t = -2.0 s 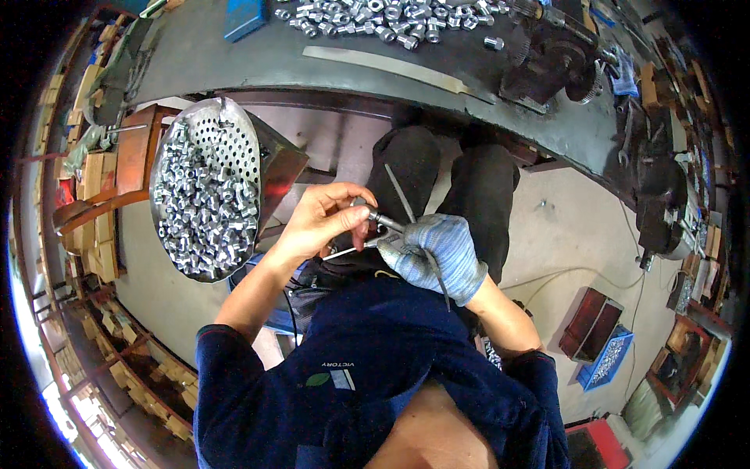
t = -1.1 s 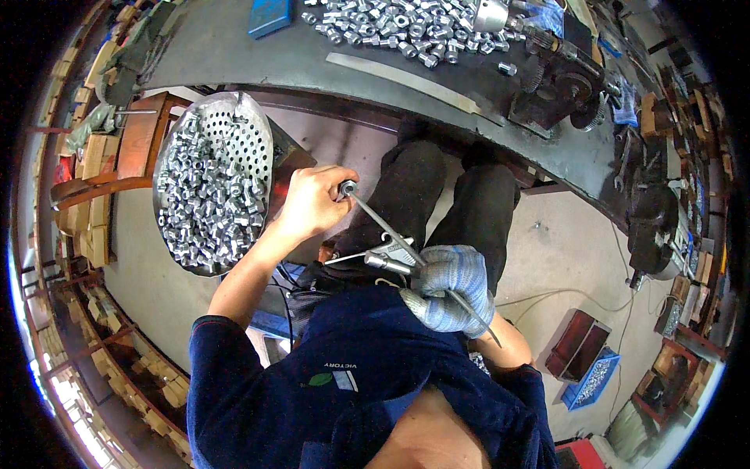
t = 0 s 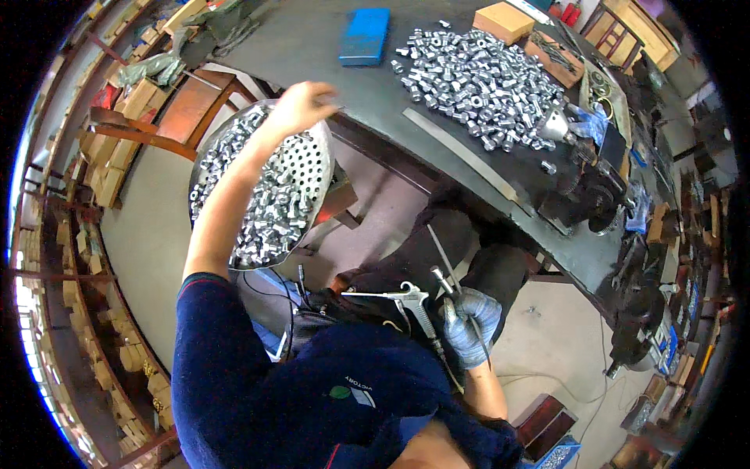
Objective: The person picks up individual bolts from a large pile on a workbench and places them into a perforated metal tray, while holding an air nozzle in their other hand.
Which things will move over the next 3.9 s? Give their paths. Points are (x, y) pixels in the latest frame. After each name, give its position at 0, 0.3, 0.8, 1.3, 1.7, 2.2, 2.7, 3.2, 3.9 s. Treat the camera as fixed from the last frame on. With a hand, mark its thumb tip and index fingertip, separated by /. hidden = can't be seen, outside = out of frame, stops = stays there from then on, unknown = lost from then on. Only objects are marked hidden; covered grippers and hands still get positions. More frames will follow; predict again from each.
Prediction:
thin metal file: (459, 292) (454, 288) (452, 292) (454, 294) (445, 290) (450, 309) (439, 293) (470, 287) (469, 294)
cylindrical metal plug gauge: (444, 283) (438, 278) (435, 281) (428, 276) (424, 275) (422, 300) (409, 261) (455, 277) (456, 283)
silver bolt fitting: hidden hidden (268, 140) (399, 242) (407, 254) (394, 224) (415, 233) hidden hidden
left hand: (333, 107)/(335, 93) (254, 143)/(244, 146) (280, 146)/(274, 147) (392, 221)/(405, 245) (409, 261)/(412, 249) (392, 233)/(402, 218) (407, 238)/(423, 226) (448, 91)/(455, 71) (268, 145)/(263, 137)
right hand: (439, 301)/(448, 313) (433, 298)/(445, 311) (430, 300)/(449, 316) (420, 299)/(442, 312) (413, 293)/(436, 308) (416, 329)/(450, 338) (405, 286)/(426, 298) (450, 294)/(459, 307) (455, 300)/(456, 312)

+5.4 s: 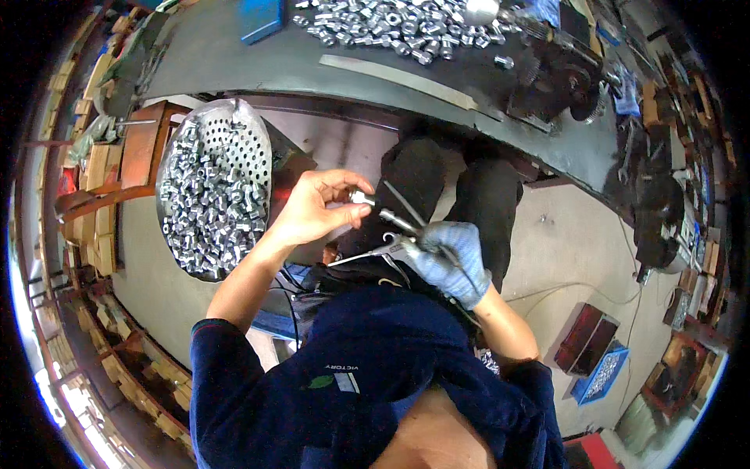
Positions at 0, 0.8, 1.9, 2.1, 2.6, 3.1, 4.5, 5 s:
thin metal file: (432, 236) (396, 240) (429, 230) (433, 230) (425, 234) (423, 242) (398, 240) (433, 226)
cylindrical metal plug gauge: (398, 222) (358, 225) (404, 222) (406, 220) (399, 226) (388, 229) (362, 235) (409, 221)
silver bolt fitting: hidden hidden (192, 128) (200, 120) (201, 127) (354, 212) (362, 192) (351, 3)
left hand: (366, 211)/(369, 192) (363, 200)/(370, 181) (195, 133)/(185, 131) (206, 122)/(191, 126) (209, 131)/(206, 119) (335, 194)/(364, 206) (358, 200)/(365, 182) (356, 24)/(360, 6)
right hand: (398, 248)/(425, 257) (362, 249)/(391, 256) (408, 243)/(426, 254) (409, 243)/(427, 254) (398, 252)/(423, 260) (385, 258)/(419, 266) (367, 259)/(396, 265) (411, 241)/(430, 252)

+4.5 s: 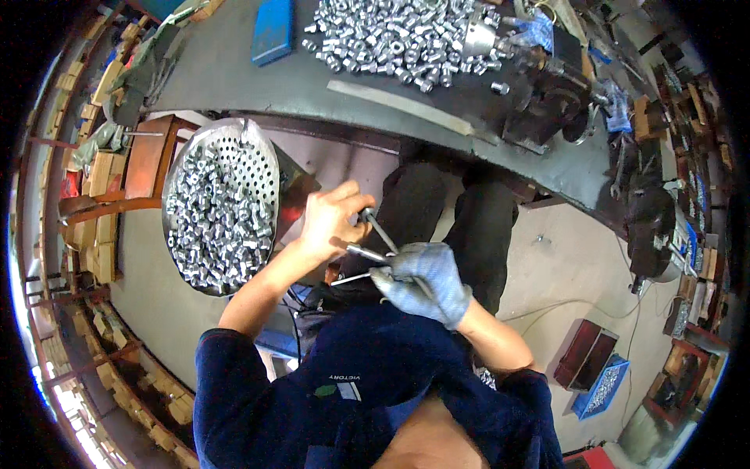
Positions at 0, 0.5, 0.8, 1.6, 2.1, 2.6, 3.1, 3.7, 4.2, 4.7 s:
thin metal file: (401, 258) (434, 245) (436, 249) (432, 253) (428, 260) (422, 257) (416, 276) (443, 244) (433, 269) (437, 256)
cylindrical metal plug gauge: (367, 253) (411, 240) (416, 244) (407, 247) (393, 248) (383, 242) (379, 273) (417, 237) (414, 265) (417, 248)
silver bolt fitting: (366, 213) (358, 30) hidden hidden hidden hidden hidden hidden hidden hidden
silver bolt fitting: hidden hidden hidden (223, 146) (349, 230) (363, 231) (348, 207) (392, 80) hidden hidden
left hand: (362, 221)/(369, 204) (362, 51)/(366, 34) (241, 113)/(237, 105) (240, 145)/(238, 150) (338, 213)/(360, 231) (363, 241)/(367, 223) (352, 217)/(354, 201) (403, 86)/(399, 73) (231, 128)/(233, 119) (204, 173)/(207, 159)
right hand: (371, 276)/(399, 282) (412, 259)/(431, 269) (416, 263)/(435, 275) (403, 269)/(431, 280) (392, 275)/(425, 281) (390, 268)/(414, 274) (384, 304)/(419, 305) (416, 263)/(440, 278) (408, 282)/(432, 299) (418, 271)/(435, 281)

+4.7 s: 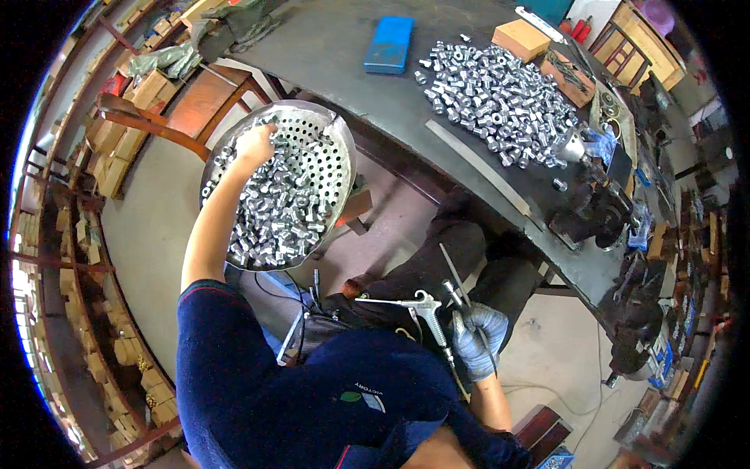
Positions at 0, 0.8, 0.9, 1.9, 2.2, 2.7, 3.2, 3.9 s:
thin metal file: (469, 306) (457, 303) (457, 304) (475, 297) (463, 312) (465, 288) (480, 304) (471, 301)
cylindrical metal plug gauge: (454, 294) (433, 288) (432, 287) (456, 279) (436, 303) (445, 273) (466, 292) (456, 288)
silver bolt fitting: hidden (391, 219) (396, 223) (427, 228) (414, 226) (437, 223) hidden hidden
left hand: (266, 142)/(274, 130) (387, 229)/(396, 215) (393, 233)/(402, 220) (427, 242)/(435, 230) (409, 231)/(422, 222) (433, 227)/(444, 219) (459, 82)/(459, 65) (278, 132)/(279, 125)
right hand: (448, 314)/(459, 327) (427, 311)/(450, 324) (427, 310)/(451, 323) (446, 298)/(464, 316) (432, 330)/(459, 340) (441, 292)/(454, 307) (460, 308)/(467, 320) (449, 307)/(460, 322)

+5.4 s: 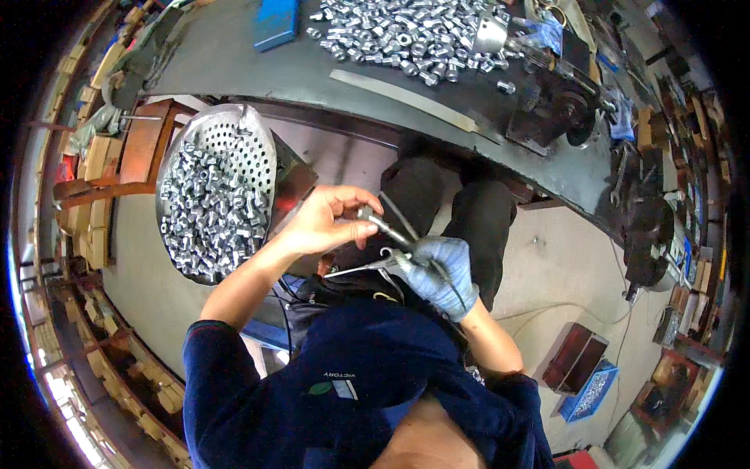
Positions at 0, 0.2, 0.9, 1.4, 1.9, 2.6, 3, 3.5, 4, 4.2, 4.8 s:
thin metal file: (424, 247) (432, 263) (400, 250) (416, 245) (419, 247) (419, 250) (424, 251) (418, 249) (433, 256) (418, 272) (421, 244)
cylindrical metal plug gauge: (390, 232) (398, 254) (361, 232) (390, 239) (394, 239) (390, 240) (393, 238) (389, 238) (401, 245) (385, 270) (394, 237)
silver bolt fitting: (366, 213) (344, 196) (365, 200) hidden hidden hidden hidden hidden hidden hidden hidden
silver bolt fitting: hidden hidden hidden hidden (204, 151) (278, 178) (353, 220) (366, 220) (341, 189) (346, 194) (361, 160)
left hand: (372, 226)/(378, 208) (347, 206)/(355, 189) (363, 203)/(371, 190) (401, 6)/outside (210, 158)/(209, 146) (274, 169)/(280, 166) (345, 205)/(366, 219) (367, 225)/(373, 213) (349, 201)/(352, 185) (344, 203)/(353, 184) (365, 164)/(371, 150)
right hand: (393, 257)/(417, 268) (397, 283)/(430, 289) (368, 256)/(388, 262) (391, 260)/(412, 272) (394, 259)/(420, 271) (391, 263)/(417, 274) (391, 264)/(417, 273) (384, 261)/(413, 270) (399, 273)/(432, 283) (388, 300)/(426, 302) (394, 257)/(420, 271)

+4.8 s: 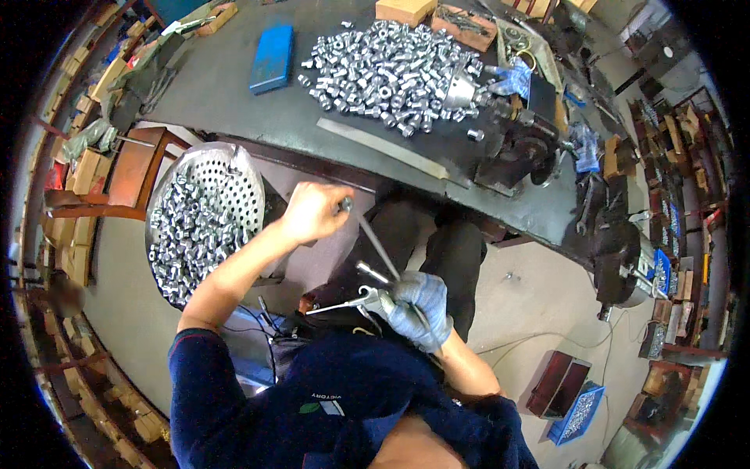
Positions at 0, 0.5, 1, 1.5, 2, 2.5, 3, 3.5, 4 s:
thin metal file: (398, 280) (416, 285) (404, 286) (406, 291) (401, 284) (395, 280) (411, 284) (393, 296) (431, 277)
cylindrical metal plug gauge: (374, 274) (399, 279) (386, 281) (381, 282) (372, 273) (366, 270) (381, 270) (358, 289) (407, 267)
silver bolt fitting: hidden hidden (222, 209) (227, 199) (324, 236) (341, 257) (330, 231) (334, 235) (382, 139)
left hand: (348, 208)/(354, 195) (334, 78)/(334, 58) (224, 211)/(218, 206) (231, 213)/(230, 200) (322, 250)/(326, 231) (346, 274)/(357, 254) (330, 243)/(337, 228) (330, 239)/(341, 224) (373, 144)/(381, 131)
right hand: (374, 293)/(398, 305) (392, 299)/(410, 309) (387, 301)/(400, 309) (384, 304)/(403, 314) (371, 295)/(394, 304) (364, 292)/(390, 301) (379, 295)/(405, 306) (362, 311)/(392, 319) (401, 290)/(421, 302)

